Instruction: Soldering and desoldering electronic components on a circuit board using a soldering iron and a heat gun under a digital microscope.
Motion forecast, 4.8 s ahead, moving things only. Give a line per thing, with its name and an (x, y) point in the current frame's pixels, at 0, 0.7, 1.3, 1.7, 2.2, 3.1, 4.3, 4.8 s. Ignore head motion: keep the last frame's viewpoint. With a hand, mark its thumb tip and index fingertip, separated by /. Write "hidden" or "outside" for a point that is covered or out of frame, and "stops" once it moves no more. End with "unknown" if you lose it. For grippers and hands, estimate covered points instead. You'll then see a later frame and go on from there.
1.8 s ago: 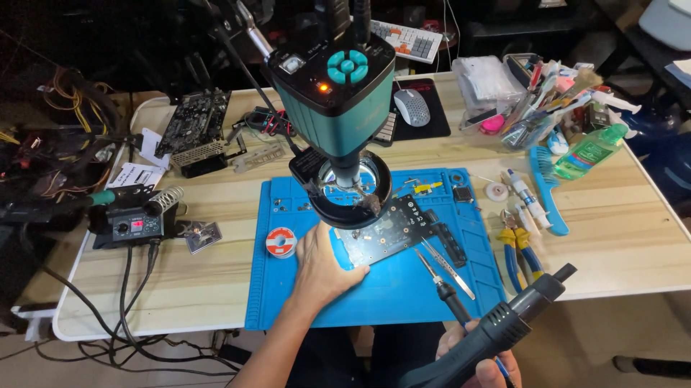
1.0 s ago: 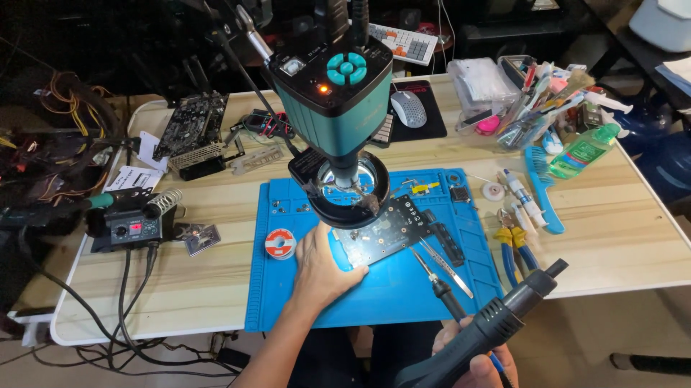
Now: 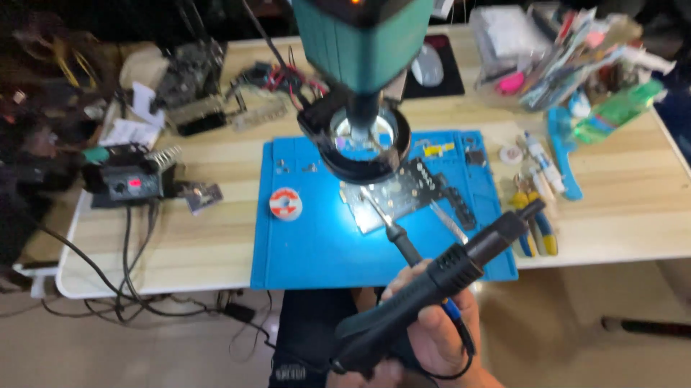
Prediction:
black heat gun: (432, 287) (343, 301) (321, 344) (267, 291) (289, 259) (303, 224) (297, 216) (299, 212)
blue-handled soldering iron: (416, 262) (326, 274) (441, 312) (468, 281) (440, 230) stops
right hand: (430, 312)/(419, 271) (348, 330)/(324, 302) (447, 330)/(433, 316) (464, 292)/(475, 277) (438, 229)/(434, 213) (423, 228)/(421, 216) (425, 220)/(423, 215) (426, 219)/(422, 212)

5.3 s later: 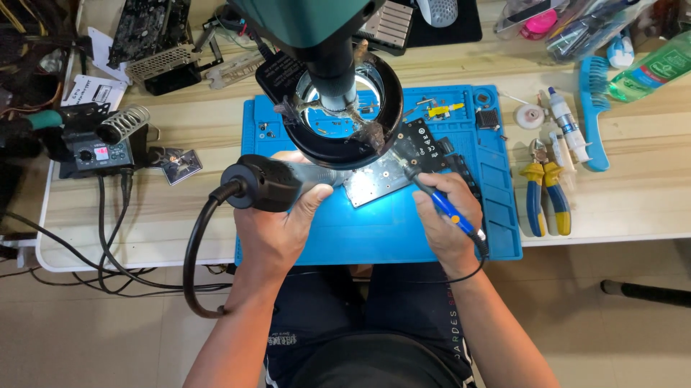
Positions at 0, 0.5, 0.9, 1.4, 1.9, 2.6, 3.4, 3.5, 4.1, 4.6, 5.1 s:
blue-handled soldering iron: (437, 197) (441, 183) (445, 186) (442, 191) (442, 192) (446, 178) (443, 187) (442, 187) (444, 195) stops
right hand: (419, 187)/(420, 177) (422, 174)/(426, 162) (429, 178)/(425, 172) (427, 185)/(422, 180) (424, 185)/(419, 181) (422, 165)/(429, 154) (421, 174)/(422, 167) (421, 175)/(422, 168) (416, 179)/(418, 173) (418, 184)/(417, 177) (418, 185)/(417, 178)

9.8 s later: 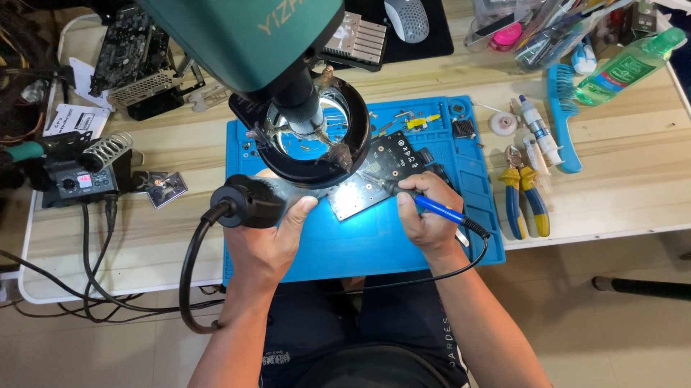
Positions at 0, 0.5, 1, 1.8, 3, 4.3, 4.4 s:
left hand: (315, 201)/(295, 196) (314, 202)/(288, 194) (312, 204)/(286, 196) (311, 208)/(290, 185) (309, 209)/(281, 180) (306, 202)/(280, 194) (306, 203)/(280, 195)
right hand: (400, 187)/(399, 185) (400, 187)/(399, 186) (400, 189)/(399, 188) (402, 192)/(398, 188) (401, 192)/(397, 188) (378, 193)/(384, 188) (377, 193)/(383, 188)

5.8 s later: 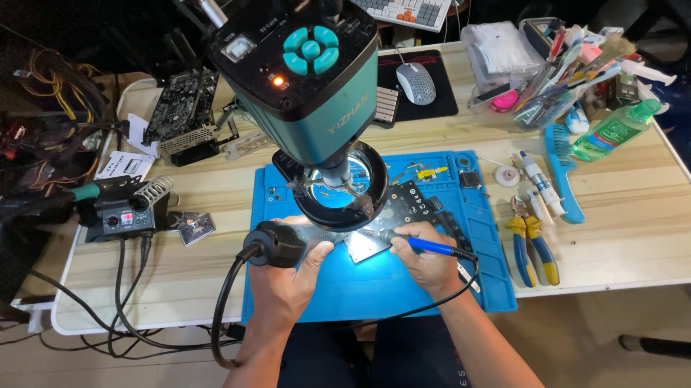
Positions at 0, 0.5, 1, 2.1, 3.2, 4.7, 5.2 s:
blue-handled soldering iron: (419, 244) (419, 244) (423, 245) (420, 248) (417, 247) (426, 249) (435, 247)
right hand: (395, 239)/(397, 231) (396, 240)/(399, 231) (399, 239)/(402, 230) (395, 242)/(397, 233) (394, 242)/(396, 233) (402, 239)/(403, 234) (413, 233)/(413, 233)

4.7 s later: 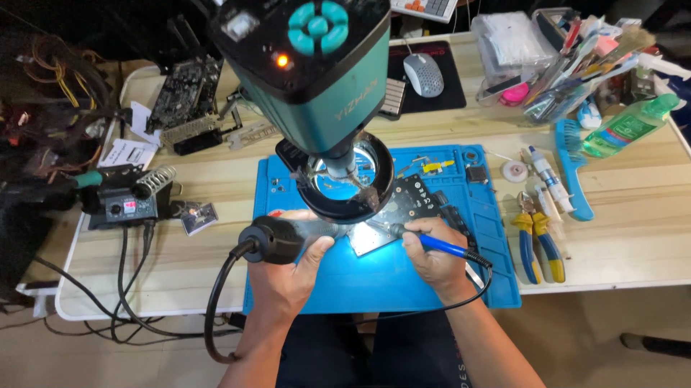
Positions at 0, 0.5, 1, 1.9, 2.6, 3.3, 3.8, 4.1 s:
right hand: (406, 231)/(407, 226) (417, 226)/(417, 225) (424, 224)/(421, 226) (422, 223)/(417, 226) (413, 226)/(411, 228) (412, 223)/(410, 225) stops

